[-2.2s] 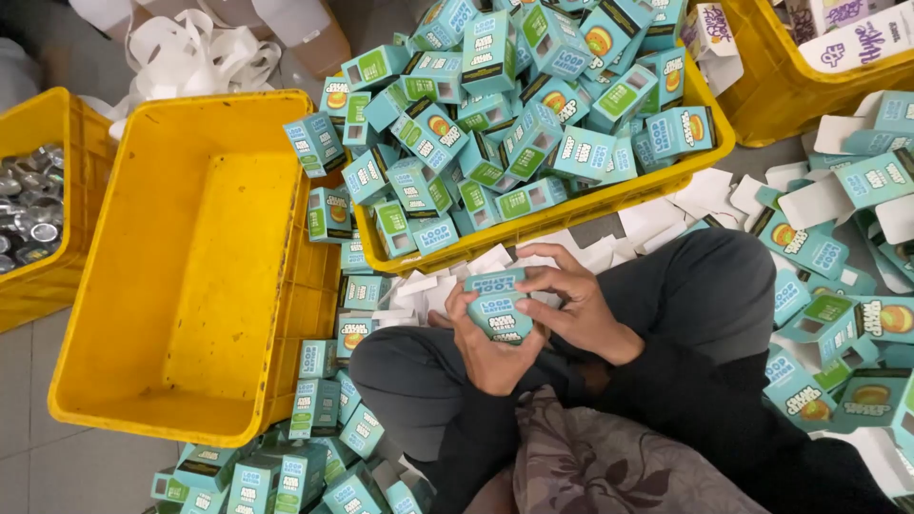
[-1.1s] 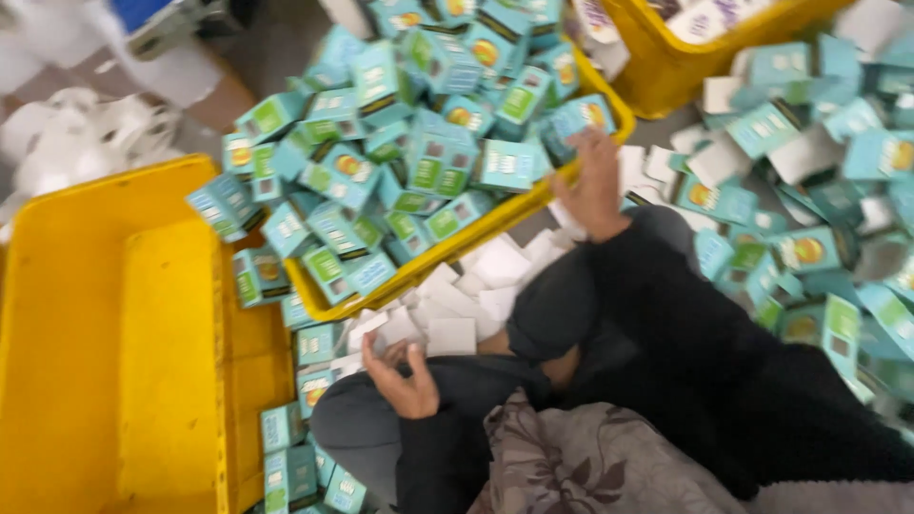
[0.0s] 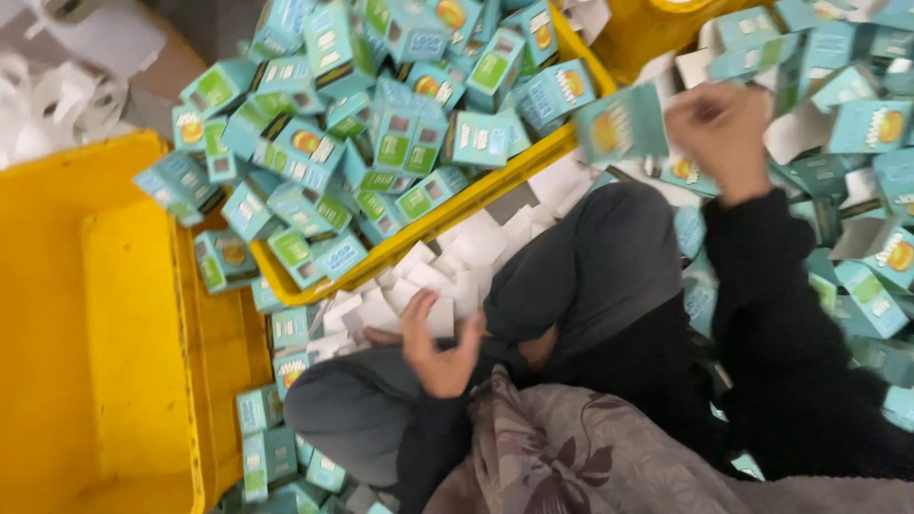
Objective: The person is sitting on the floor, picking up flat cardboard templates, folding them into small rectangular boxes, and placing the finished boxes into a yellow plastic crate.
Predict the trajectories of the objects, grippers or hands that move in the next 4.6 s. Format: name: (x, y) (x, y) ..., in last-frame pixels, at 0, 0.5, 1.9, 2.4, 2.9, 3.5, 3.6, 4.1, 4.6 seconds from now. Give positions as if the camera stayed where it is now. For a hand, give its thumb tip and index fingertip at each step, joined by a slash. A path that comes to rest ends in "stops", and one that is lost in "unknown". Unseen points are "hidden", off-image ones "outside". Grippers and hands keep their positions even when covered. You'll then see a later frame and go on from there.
teal cardboard box: (623, 126) (335, 314) (310, 314) (314, 315) (317, 316) (319, 318) (319, 318) (317, 313) (361, 308)
white card insert: hidden hidden (616, 185) (451, 275) (603, 193) (629, 197) (633, 195) (635, 195) (504, 234)
left hand: (475, 316)/(435, 295) (394, 305)/(356, 294) (342, 311)/(311, 312) (352, 304)/(323, 305) (348, 313)/(320, 307) (348, 314)/(323, 307) (349, 314)/(322, 310) (367, 308)/(335, 299) (413, 299)/(360, 261)
right hand: (677, 116)/(677, 107) (463, 241)/(476, 231) (640, 167)/(638, 151) (459, 248)/(458, 243) (629, 167)/(618, 155) (666, 210)/(640, 187) (643, 222)/(639, 189) (645, 201)/(646, 189) (522, 259)/(504, 221)

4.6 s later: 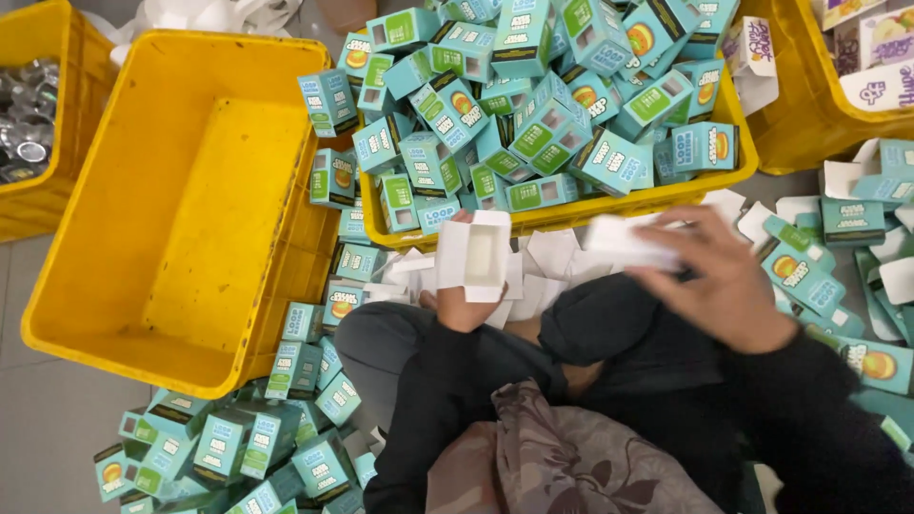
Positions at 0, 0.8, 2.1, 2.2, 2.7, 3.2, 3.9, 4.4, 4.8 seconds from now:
teal cardboard box: (480, 257) (506, 256) (478, 254) (477, 254) (472, 255) (487, 253) (522, 269) (534, 290) (528, 273)
white card insert: (630, 243) (511, 246) (479, 255) (479, 255) (478, 260) (488, 256) (516, 257) hidden hidden
left hand: (504, 273)/(476, 219) (534, 272)/(494, 217) (521, 246)/(476, 211) (522, 248)/(473, 212) (473, 228)/(473, 201) (523, 268)/(471, 210) (516, 311)/(488, 246) (529, 292)/(523, 265) (548, 295)/(483, 238)
right hand: (636, 273)/(638, 231) (530, 279)/(514, 276) (487, 238)/(486, 257) (486, 239)/(483, 258) (482, 245)/(501, 265) (486, 254)/(503, 280) (549, 287)/(571, 233) (552, 276)/(549, 267) (546, 264)/(550, 248)

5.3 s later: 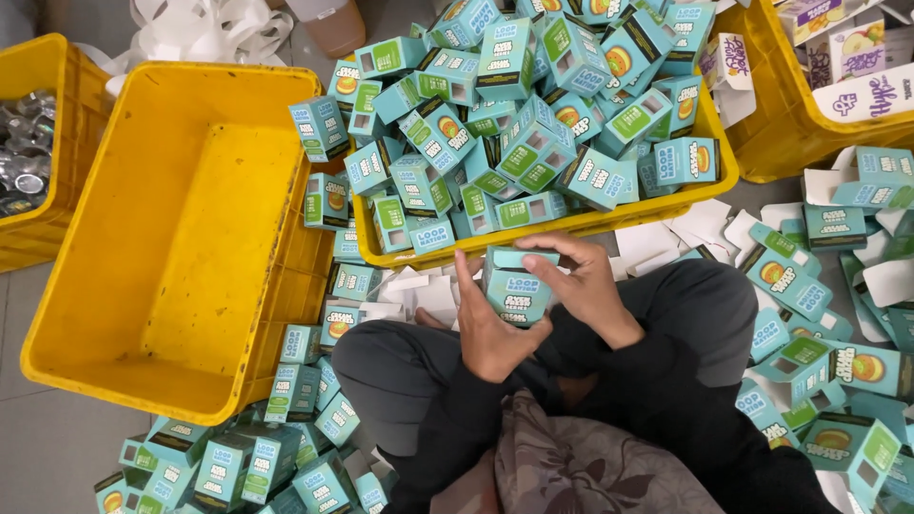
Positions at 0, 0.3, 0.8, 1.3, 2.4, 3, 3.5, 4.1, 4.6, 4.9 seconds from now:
teal cardboard box: (518, 286) (516, 286) (512, 285) (509, 290) (493, 203) (472, 207) stops
teal cardboard box: (785, 277) (785, 277) (785, 277) (785, 277) (785, 277) (785, 277) (763, 258) (678, 242) (562, 265) (567, 270)
left hand: (541, 315)/(453, 252) (541, 313)/(449, 251) (537, 308)/(443, 249) (539, 311)/(480, 251) (456, 297)/(393, 263) (451, 296)/(420, 265) (442, 295)/(417, 266) (622, 329)/(576, 257) (573, 280)/(545, 257) (570, 274)/(515, 215)
right hand: (520, 260)/(521, 245) (517, 263)/(514, 248) (519, 272)/(509, 250) (511, 290)/(501, 262) (499, 211)/(526, 195) (698, 186)/(737, 165) (762, 303)/(790, 249) (658, 300)/(706, 248) (587, 278)/(602, 231) (584, 265)/(594, 209)

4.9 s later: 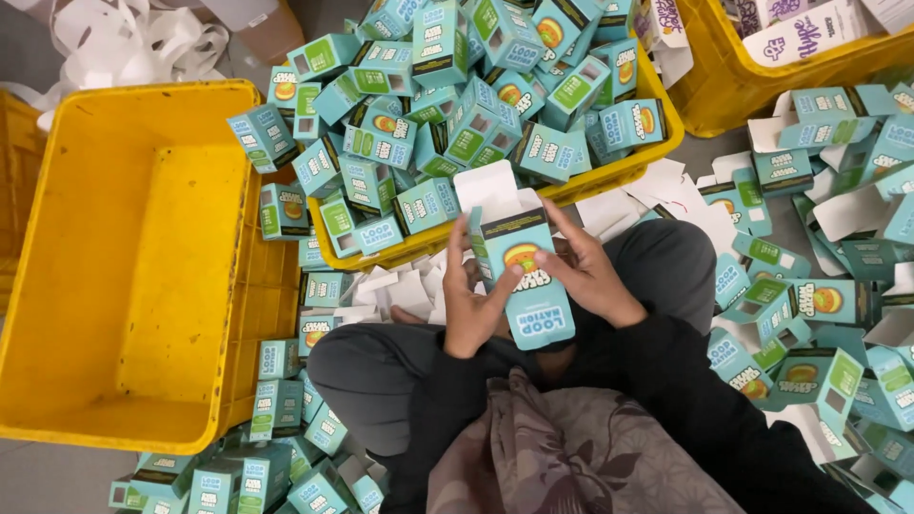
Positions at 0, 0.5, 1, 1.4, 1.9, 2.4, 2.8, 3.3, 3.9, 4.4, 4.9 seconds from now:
teal cardboard box: (520, 261) (525, 304) (505, 296) (510, 299) (507, 299) (514, 300) (509, 300) (514, 302) (494, 299) (414, 273) (359, 273)
left hand: (523, 265)/(463, 213) (519, 306)/(499, 266) (537, 316)/(468, 254) (537, 317)/(466, 255) (537, 316)/(458, 253) (543, 318)/(476, 258) (537, 318)/(471, 256) (544, 315)/(490, 256) (535, 302)/(464, 257) (388, 260)/(377, 250) (341, 269)/(364, 261)
right hand: (537, 253)/(540, 196) (536, 271)/(540, 275) (508, 284)/(515, 236) (530, 257)/(519, 246) (527, 260)/(515, 252) (523, 262)/(525, 259) (521, 264)/(516, 266) (510, 288)/(508, 264) (513, 275)/(509, 251) (501, 250)/(495, 225) (473, 302)/(453, 252)

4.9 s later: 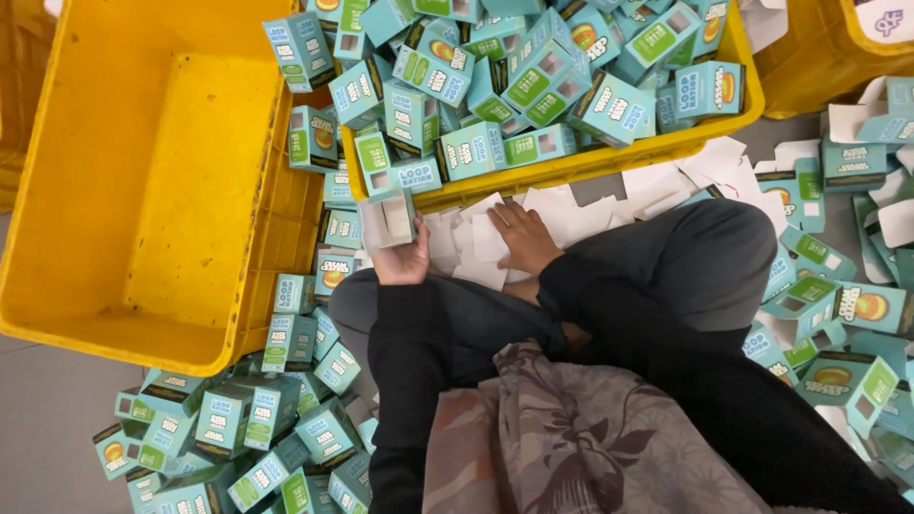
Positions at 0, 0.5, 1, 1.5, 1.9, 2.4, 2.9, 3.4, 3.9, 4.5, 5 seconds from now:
teal cardboard box: (388, 220) (398, 220) (427, 211) (435, 212) (434, 214) (434, 213) (435, 219) (480, 200) (545, 253) (562, 290) (559, 280)
white card insert: (493, 236) (513, 227) (521, 172) (440, 209) hidden hidden hidden hidden (544, 237) hidden hidden
left hand: (371, 213)/(395, 208) (375, 219)/(400, 211) (400, 211)/(422, 210) (407, 212)/(425, 215) (406, 207)/(425, 214) (407, 208)/(430, 210) (408, 211)/(418, 199) (506, 257)/(446, 200) (558, 293)/(496, 236) (572, 308)/(540, 256) (578, 306)/(529, 254)
right hand: (501, 265)/(488, 210) (503, 253)/(490, 236) (528, 193)/(512, 159) (443, 212)/(435, 218) (439, 213)/(441, 225) (438, 215)/(445, 232) (432, 228)/(440, 240) (470, 221)/(480, 195) (585, 276)/(593, 212) (584, 281)/(594, 263) (579, 243)/(571, 228)

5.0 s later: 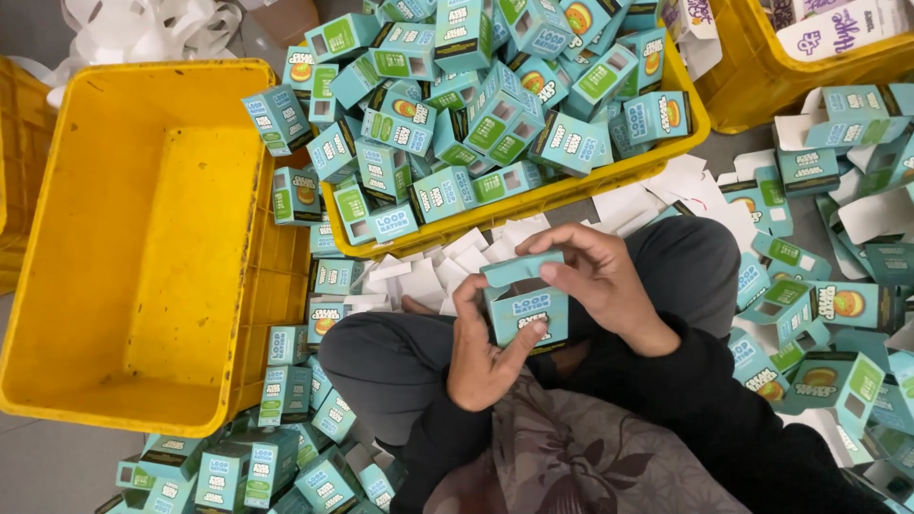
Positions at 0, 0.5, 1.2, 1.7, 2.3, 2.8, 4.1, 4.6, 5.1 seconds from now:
teal cardboard box: (526, 303) (517, 310) (527, 313) (513, 321) (507, 314) (477, 134) (433, 113) stops
teal cardboard box: (808, 170) (808, 170) (808, 170) (808, 170) (808, 170) (808, 170) (809, 154) (810, 173) (791, 184)
left hand: (546, 326)/(495, 281) (505, 308)/(478, 261) (525, 311)/(490, 261) (503, 306)/(492, 266) (497, 307)/(497, 298) (423, 313)/(370, 279) unknown
right hand: (539, 266)/(532, 253) (527, 286)/(521, 274) (525, 285)/(520, 276) (525, 290)/(496, 267) (522, 307)/(506, 291) (492, 176)/(494, 117) (780, 175)/(800, 155) (777, 194)/(854, 158) (812, 190)/(812, 204)

